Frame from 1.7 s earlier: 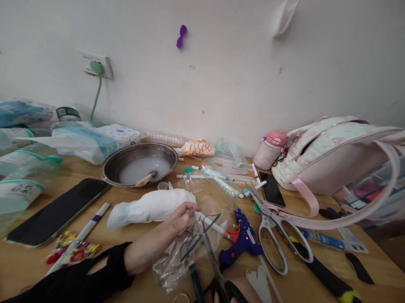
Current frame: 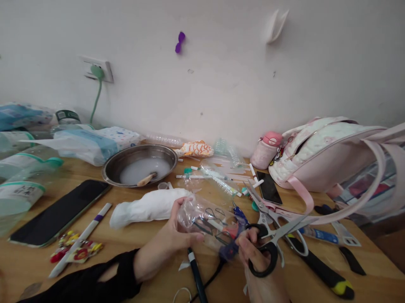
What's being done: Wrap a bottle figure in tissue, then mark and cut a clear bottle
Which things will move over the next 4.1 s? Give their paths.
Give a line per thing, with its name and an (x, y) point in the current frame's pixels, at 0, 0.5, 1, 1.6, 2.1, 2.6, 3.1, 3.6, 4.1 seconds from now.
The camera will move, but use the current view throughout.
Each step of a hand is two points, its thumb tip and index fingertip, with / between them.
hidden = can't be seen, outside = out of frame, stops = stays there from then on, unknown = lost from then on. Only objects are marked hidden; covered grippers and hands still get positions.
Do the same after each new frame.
clear plastic bottle with marker lines: (204, 226) (194, 197) (196, 208) (197, 214) (197, 218) (199, 216) (199, 210) stops
black-handled scissors: (271, 239) (244, 248) (233, 253) (231, 253) (231, 249) (232, 250) (232, 249) (230, 250) (228, 251)
left hand: (204, 232)/(193, 200) (190, 200)/(176, 175) (191, 205)/(188, 183) unknown
right hand: (239, 236)/(248, 245) (246, 261)/(235, 272) (239, 277)/(236, 282) (241, 274)/(235, 291) (239, 271)/(233, 285) (236, 268)/(232, 283) (236, 270)/(236, 287) (236, 277)/(235, 287) (234, 275)/(231, 286)

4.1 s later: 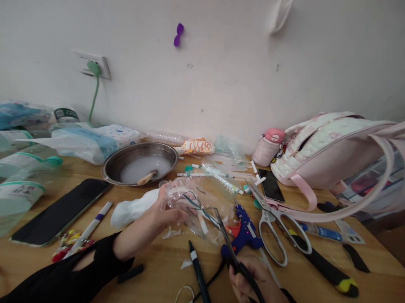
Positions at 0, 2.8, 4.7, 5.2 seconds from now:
clear plastic bottle with marker lines: (197, 209) (194, 217) (187, 259) (182, 262)
black-handled scissors: (230, 251) (226, 257) (220, 283) hidden
left hand: (191, 213)/(189, 187) (184, 225)/(187, 193) (192, 217)/(196, 207) (191, 225)/(196, 214)
right hand: (237, 276)/(234, 286) (235, 286)/(230, 302) outside unknown

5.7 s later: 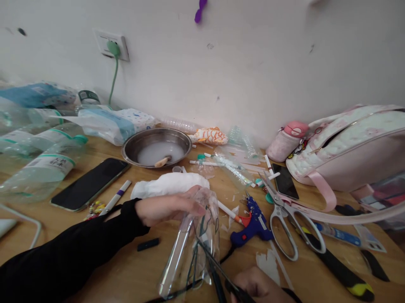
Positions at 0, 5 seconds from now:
clear plastic bottle with marker lines: (192, 244) (214, 221)
left hand: (208, 214)/(212, 205) (222, 212)/(203, 186)

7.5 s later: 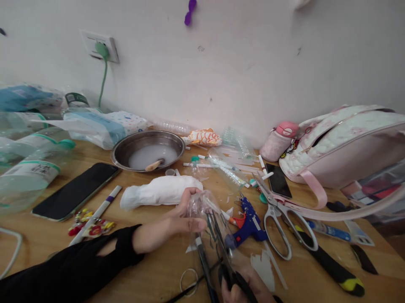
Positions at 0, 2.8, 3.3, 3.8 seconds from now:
clear plastic bottle with marker lines: (211, 226) (201, 224) (198, 237) (206, 242)
left hand: (202, 222)/(204, 197) (201, 217)/(201, 191) (206, 229)/(204, 199) (207, 238)/(210, 206)
right hand: (220, 293)/(215, 295) (240, 279)/outside unknown

